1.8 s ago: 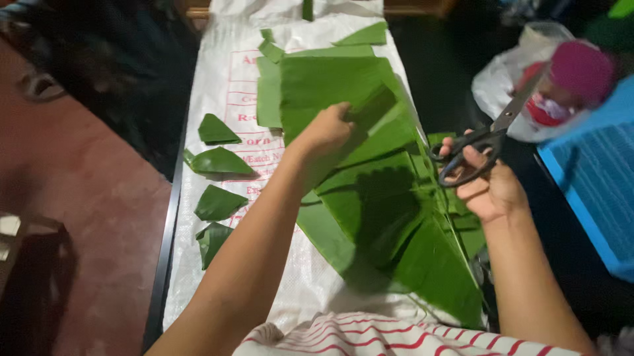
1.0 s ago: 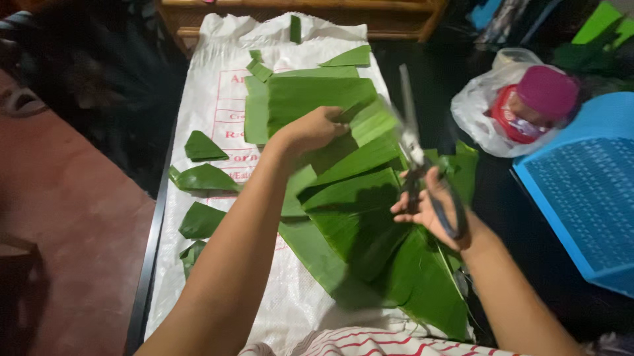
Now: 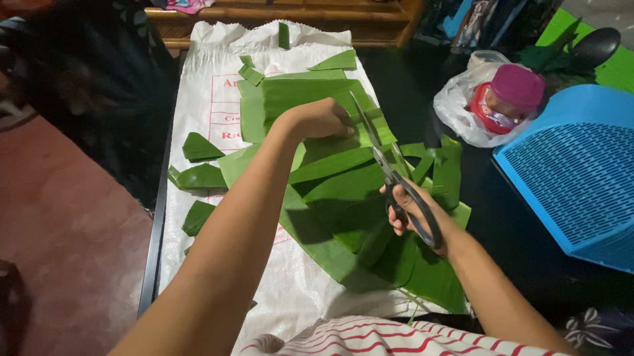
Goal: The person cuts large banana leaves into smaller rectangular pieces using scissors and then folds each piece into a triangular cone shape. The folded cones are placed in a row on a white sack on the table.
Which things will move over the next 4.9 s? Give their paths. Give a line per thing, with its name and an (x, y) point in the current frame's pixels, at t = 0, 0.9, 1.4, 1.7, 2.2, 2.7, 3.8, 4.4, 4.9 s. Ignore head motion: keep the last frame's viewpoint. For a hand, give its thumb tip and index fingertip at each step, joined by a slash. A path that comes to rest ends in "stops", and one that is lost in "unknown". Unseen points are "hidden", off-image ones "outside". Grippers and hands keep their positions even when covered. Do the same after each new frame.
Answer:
black-handled scissors: (389, 175) (445, 202) (445, 211) stops
banana leaf strip: (317, 148) (355, 157) (369, 82) (365, 79) (353, 56) (375, 29) (372, 16) (381, 10) (390, 13)
left hand: (351, 134)/(352, 126) (355, 117)/(358, 112) (318, 71)/(323, 67) (319, 60)/(308, 52) (340, 32)/(324, 17) (359, 27)/(361, 8) (358, 28)/(358, 20) (359, 12)/(360, 24) (387, 48)/(366, 41)
right hand: (398, 187)/(383, 192) (445, 225)/(469, 220) (421, 121)/(398, 142) (398, 75)/(407, 66) (375, 66)/(373, 56) (374, 70)/(357, 61) (365, 27)/(368, 13) (380, 17)/outside (385, 27)/(395, 15)

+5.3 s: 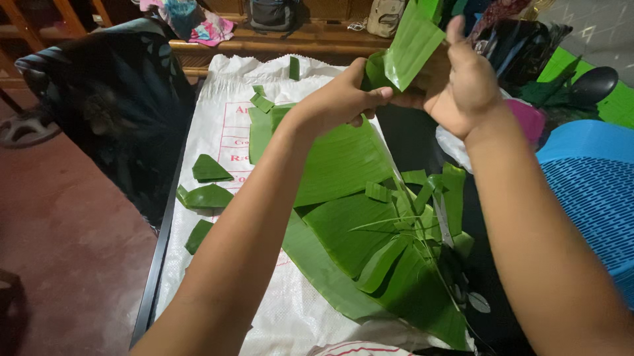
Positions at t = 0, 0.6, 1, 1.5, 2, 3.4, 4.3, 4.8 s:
banana leaf strip: (401, 57) (401, 65) (400, 75) (392, 105) (383, 169) (388, 172) (385, 194) (382, 181)
left hand: (391, 92)/(379, 65) (388, 97)/(386, 70) (385, 105)/(374, 54) (386, 129)/(387, 107) (378, 189)/(380, 164) (381, 196)/(380, 171) (380, 213)/(380, 198) (380, 199)/(378, 179)
right hand: (461, 21)/(401, 30) (437, 30)/(411, 28) (436, 37)/(421, 58) (421, 68)/(407, 86) (395, 146)/(393, 160) (398, 155)/(388, 166) (394, 179)/(384, 190) (392, 172)/(390, 176)

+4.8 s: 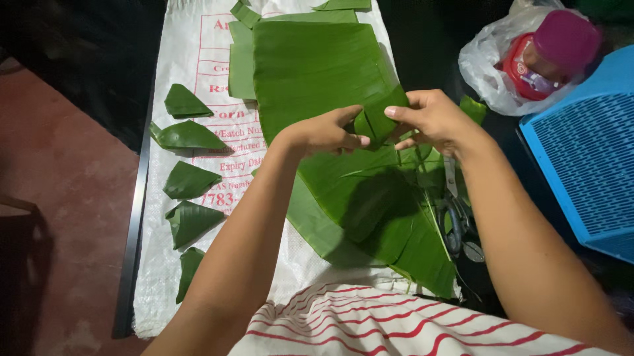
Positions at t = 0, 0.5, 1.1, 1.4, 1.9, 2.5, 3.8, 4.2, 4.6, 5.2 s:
banana leaf strip: (376, 121) (371, 127) (363, 131) (363, 125) (360, 128) (353, 121) (359, 129) (361, 128) (359, 130) (360, 123)
left hand: (371, 143)/(373, 117) (365, 144)/(366, 117) (361, 148)/(360, 118) (366, 143)/(365, 120) (364, 146)/(360, 134) (359, 137)/(353, 132) (364, 136)/(360, 135) (365, 139)/(361, 140) (362, 137)/(361, 140) (351, 121)/(338, 130)
right hand: (388, 110)/(386, 115) (379, 133)/(382, 124) (370, 129)/(368, 127) (369, 116)/(376, 105) (364, 123)/(369, 106) (363, 121)/(368, 120) (372, 136)/(369, 132) (373, 136)/(375, 138) (372, 135)/(374, 136) (371, 131)/(380, 119)

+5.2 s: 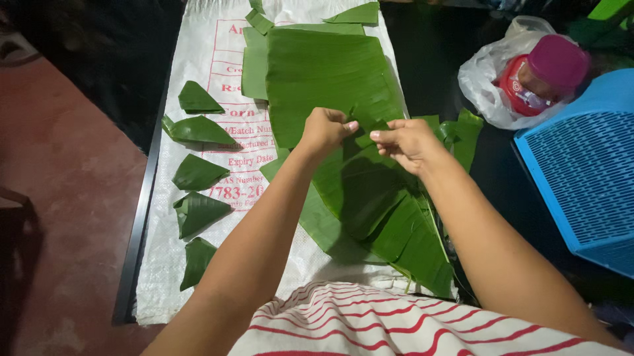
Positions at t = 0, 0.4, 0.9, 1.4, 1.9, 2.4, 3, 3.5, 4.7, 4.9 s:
banana leaf strip: (365, 127) (360, 121) (363, 113) (360, 114) (339, 126) (310, 124) (256, 131) (214, 89) (211, 74) (209, 70)
left hand: (356, 124)/(343, 133) (350, 107)/(344, 122) (362, 117)/(353, 128) (357, 128)/(350, 131) (315, 93)/(331, 120) (290, 99)/(296, 109) (247, 118)/(250, 123) (223, 89)/(224, 90) (223, 64)/(224, 70) (243, 73)/(242, 84)
right hand: (375, 134)/(384, 124) (364, 129)/(376, 131) (361, 131)/(370, 137) (360, 140)/(365, 143) (361, 129)/(357, 124) (324, 113)/(328, 111) (291, 130)/(290, 128) (279, 99)/(278, 97) (300, 91)/(299, 93) (317, 100)/(315, 102)

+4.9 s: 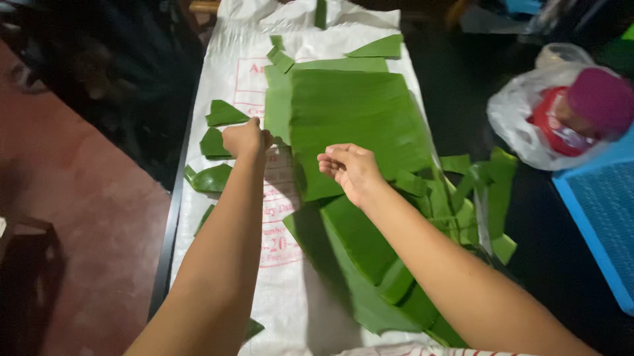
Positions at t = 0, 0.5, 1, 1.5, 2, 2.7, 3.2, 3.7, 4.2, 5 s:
black-handled scissors: (485, 242) (485, 242) (485, 242) (485, 242) (485, 242) (485, 242) (485, 242) (485, 242) (485, 242) (479, 253)
banana leaf strip: hidden hidden hidden hidden hidden hidden (372, 172) (432, 162) (348, 164) (428, 218)
left hand: (255, 118)/(255, 129) (296, 143)/(292, 148) (350, 176)/(351, 172) (369, 171)/(380, 150) (392, 151)/(384, 107) (395, 156)/(388, 108) (327, 143)/(321, 150) (391, 199)/(388, 166) (354, 161)/(376, 172) (441, 210)/(442, 205)
right hand: (331, 149)/(330, 150) (379, 192)/(376, 191) (422, 167)/(419, 166) (412, 148)/(414, 141) (408, 143)/(410, 139) (402, 142)/(403, 142) (420, 165)/(424, 159) (496, 155)/(499, 151) (469, 118)/(407, 120) (469, 277)/(498, 267)

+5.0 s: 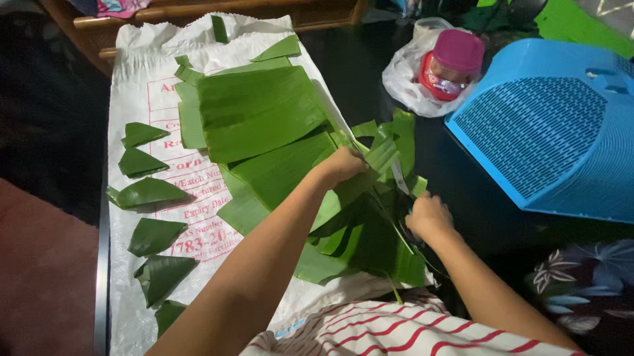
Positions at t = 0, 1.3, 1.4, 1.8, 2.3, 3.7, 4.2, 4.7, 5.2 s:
black-handled scissors: (408, 196) (387, 186) (395, 176) (396, 177) (365, 167) (411, 180) (410, 182) (407, 184) (405, 187)
banana leaf strip: (359, 178) (338, 149) (340, 147) (334, 144) (327, 156) (324, 133) (322, 129) (303, 117) (317, 115)
left hand: (365, 167)/(366, 165) (342, 135)/(338, 129) (339, 137)/(339, 132) (339, 126)/(336, 128) (333, 145)/(329, 155) (275, 143)/(279, 137) (284, 131)/(268, 136) (291, 110)/(286, 101) (313, 123)/(311, 113)
right hand: (409, 219)/(427, 203) (385, 185)/(383, 191) (394, 186)/(390, 188) (411, 187)/(391, 203) (382, 179)/(365, 193) (410, 193)/(438, 188) (361, 123)/(365, 117) (325, 145)/(319, 137) (321, 128)/(325, 112)

